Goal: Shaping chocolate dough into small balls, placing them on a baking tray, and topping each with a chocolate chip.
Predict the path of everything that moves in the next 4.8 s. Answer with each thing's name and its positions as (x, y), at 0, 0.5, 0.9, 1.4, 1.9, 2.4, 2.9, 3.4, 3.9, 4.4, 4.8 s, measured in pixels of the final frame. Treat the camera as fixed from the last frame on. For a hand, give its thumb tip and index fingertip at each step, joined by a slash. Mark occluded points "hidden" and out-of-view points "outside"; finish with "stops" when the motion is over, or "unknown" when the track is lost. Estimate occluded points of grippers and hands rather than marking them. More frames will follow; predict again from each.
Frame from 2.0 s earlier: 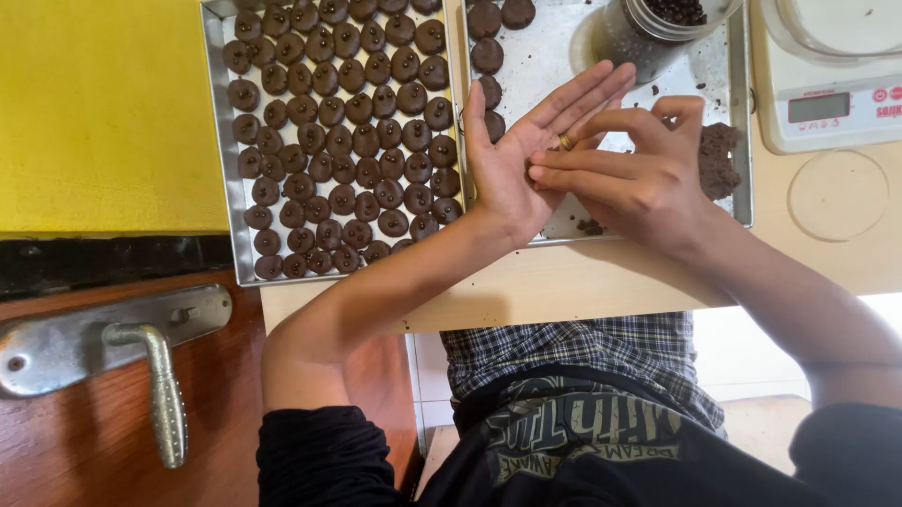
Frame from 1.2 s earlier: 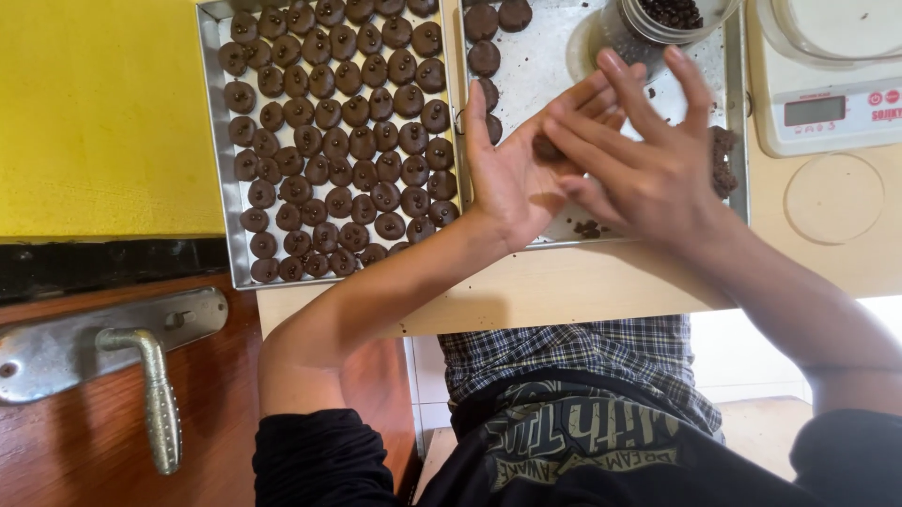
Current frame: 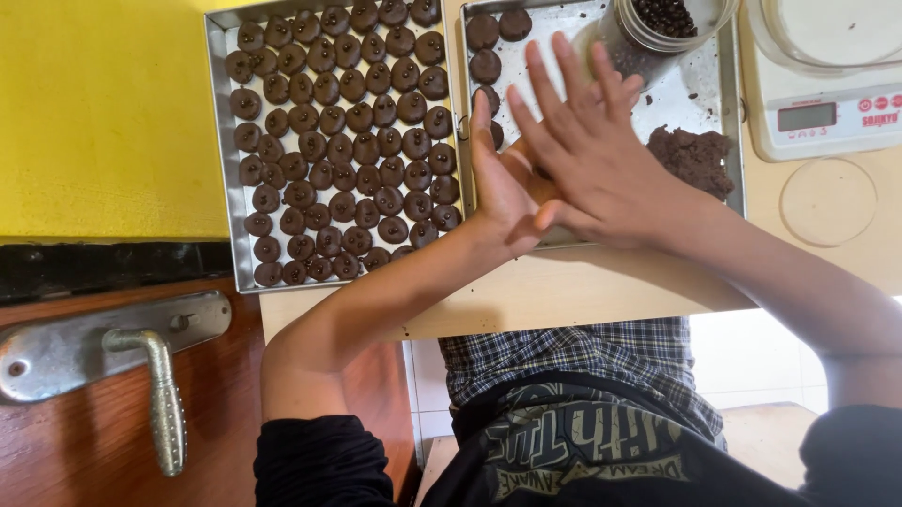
small chocolate dough piece: (544, 169) (547, 167) (550, 166) (554, 115) (523, 50) stops
left hand: (482, 94)/(591, 83) (495, 96)/(579, 96) (475, 80)/(599, 65) (492, 101)/(569, 101) (534, 113)/(560, 149) (536, 113)/(564, 151) (529, 114)/(554, 152) (520, 112)/(546, 151) stops
right hand: (535, 226)/(510, 92) (503, 266)/(461, 119) (563, 160)/(555, 136) (566, 120)/(570, 103) (535, 46)/(530, 55) (534, 66)/(544, 60) (567, 67)/(539, 32) (703, 203)/(686, 132) (718, 162)/(693, 142) (710, 153)/(725, 172) (730, 156)/(712, 157)

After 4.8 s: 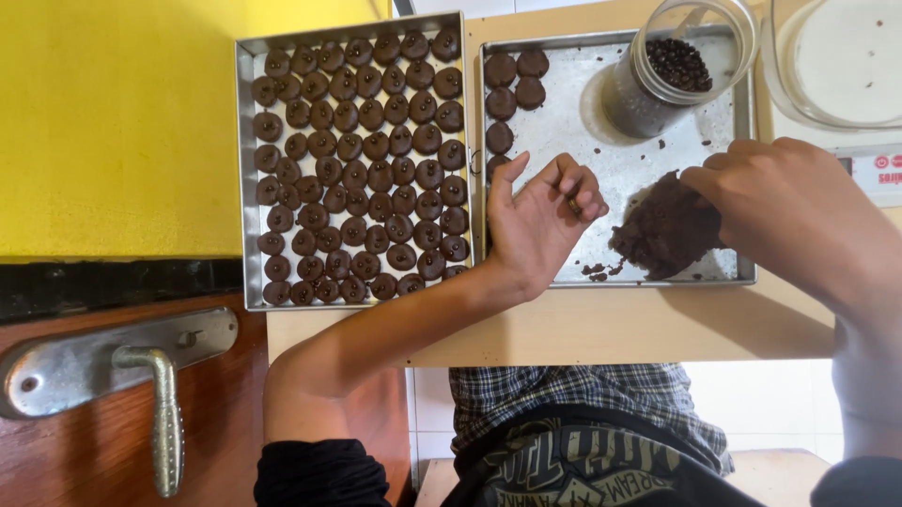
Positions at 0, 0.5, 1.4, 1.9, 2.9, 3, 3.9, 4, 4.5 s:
small chocolate dough piece: hidden (671, 162) (560, 199) (562, 201) (563, 202) (562, 202) (548, 199) stops
left hand: (529, 156)/(553, 193) (522, 157)/(576, 162) (517, 149)/(607, 153) (520, 149)/(610, 156) (518, 153)/(601, 151) (519, 153)/(605, 152) (501, 152)/(592, 151) stops
right hand: (738, 208)/(720, 207) (693, 156)/(682, 152) (676, 214)/(656, 170) (683, 208)/(660, 191) (632, 174)/(615, 155) (612, 193)/(595, 172) (655, 217)/(642, 205) (657, 218)/(644, 201) (668, 202)/(695, 197)

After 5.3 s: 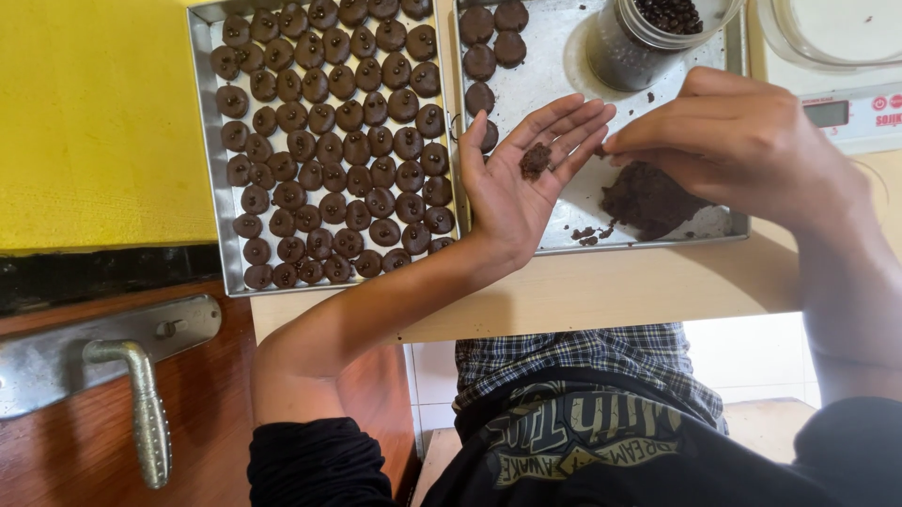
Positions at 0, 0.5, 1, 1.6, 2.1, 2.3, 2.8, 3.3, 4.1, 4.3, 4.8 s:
small chocolate dough piece: (534, 161) (540, 164) (538, 169) (537, 170) (529, 191) (534, 194) (540, 195) stops
left hand: (484, 109)/(580, 101) (488, 110)/(592, 104) (485, 110)/(588, 107) (482, 108)/(583, 97) (480, 108)/(596, 103) (481, 107)/(592, 100) (486, 108)/(610, 105) (482, 99)/(609, 96) (494, 99)/(620, 95) stops
right hand: (631, 144)/(622, 144) (571, 159)/(537, 168) (563, 157)/(545, 163) (535, 169)/(543, 151) (532, 195)/(514, 185) (529, 207)/(522, 191) (566, 194)/(550, 175) (525, 195)/(521, 169) (536, 202)/(536, 171) (553, 198)/(543, 182) (557, 192)/(539, 167)

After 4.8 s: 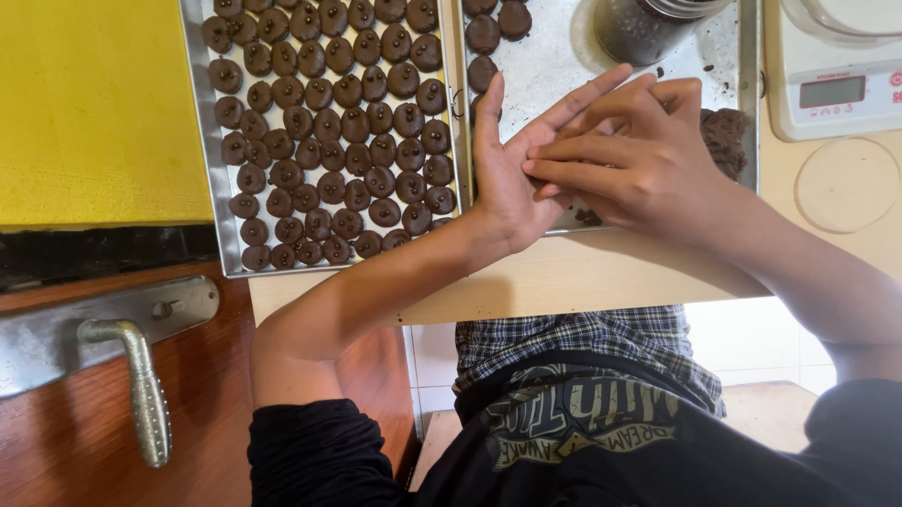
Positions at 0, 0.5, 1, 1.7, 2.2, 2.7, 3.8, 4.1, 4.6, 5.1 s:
small chocolate dough piece: (543, 179) (549, 185) (548, 194) (531, 181) (536, 182) (541, 179) (528, 186) (536, 173) (550, 149) (552, 176)
left hand: (497, 74)/(622, 72) (497, 76)/(620, 74) (495, 79)/(620, 77) (470, 83)/(594, 69) (470, 81)/(596, 66) (476, 79)/(613, 70) (466, 88)/(598, 73) (471, 82)/(603, 68) (481, 74)/(616, 64) (478, 76)/(616, 67)
right hand: (558, 173)/(540, 147) (552, 185)/(542, 174) (556, 198)/(539, 178) (530, 204)/(526, 163) (536, 201)/(520, 176) (555, 158)/(534, 166) (536, 182)/(521, 172) (535, 231)/(511, 170) (566, 214)/(544, 146) (563, 259)/(526, 196)

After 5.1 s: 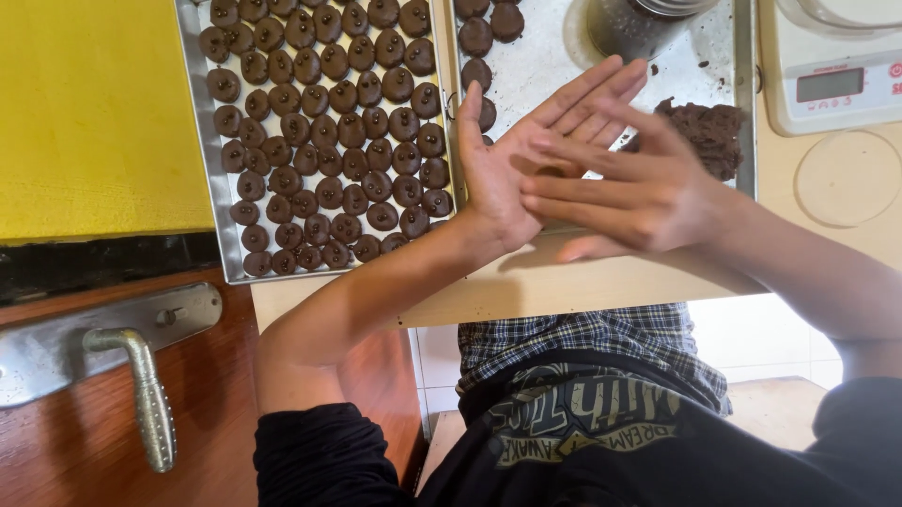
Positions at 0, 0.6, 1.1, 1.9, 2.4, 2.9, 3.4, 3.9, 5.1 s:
small chocolate dough piece: (550, 175) (544, 167) (537, 159) (542, 166) (546, 172) (514, 57) stops
left hand: (473, 75)/(613, 62) (531, 83)/(613, 53) (528, 98)/(567, 94) (504, 81)/(609, 87) (479, 67)/(616, 60) (569, 150)/(588, 138) (586, 156)/(622, 145) (586, 152)/(624, 141) (522, 115)/(559, 109)
right hand: (561, 258)/(523, 195) (569, 254)/(530, 177) (586, 200)/(557, 55) (534, 212)/(466, 77) (556, 173)/(563, 155) (540, 34)/(509, 47) (513, 56)/(510, 42) (517, 62)/(507, 51) (649, 177)/(609, 179)

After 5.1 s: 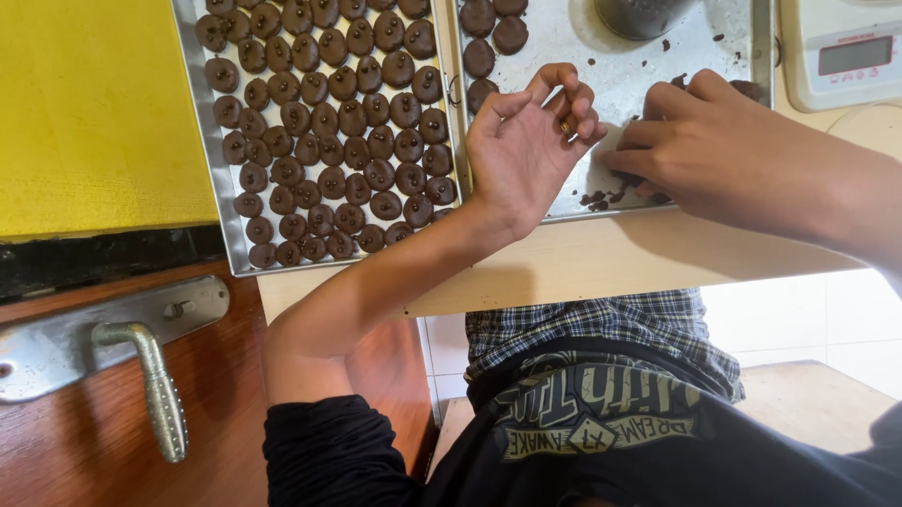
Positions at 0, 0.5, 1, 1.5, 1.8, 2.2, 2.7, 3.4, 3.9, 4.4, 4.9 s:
small chocolate dough piece: hidden hidden (608, 164) (611, 117) (613, 109) (615, 113) (609, 110) (609, 119) (602, 136) (586, 197) (575, 205)
left hand: (526, 98)/(564, 90) (528, 97)/(566, 91) (524, 97)/(565, 91) (504, 89)/(544, 86) stops
right hand: (660, 160)/(618, 164) (654, 156)/(661, 196) (644, 142)/(644, 170) (619, 122)/(608, 116) (623, 108)/(604, 96) (662, 92)/(635, 106) (622, 96)/(613, 96) (646, 115)/(652, 129) (637, 126)/(616, 138) (628, 193)/(578, 184) (604, 185)/(580, 186)

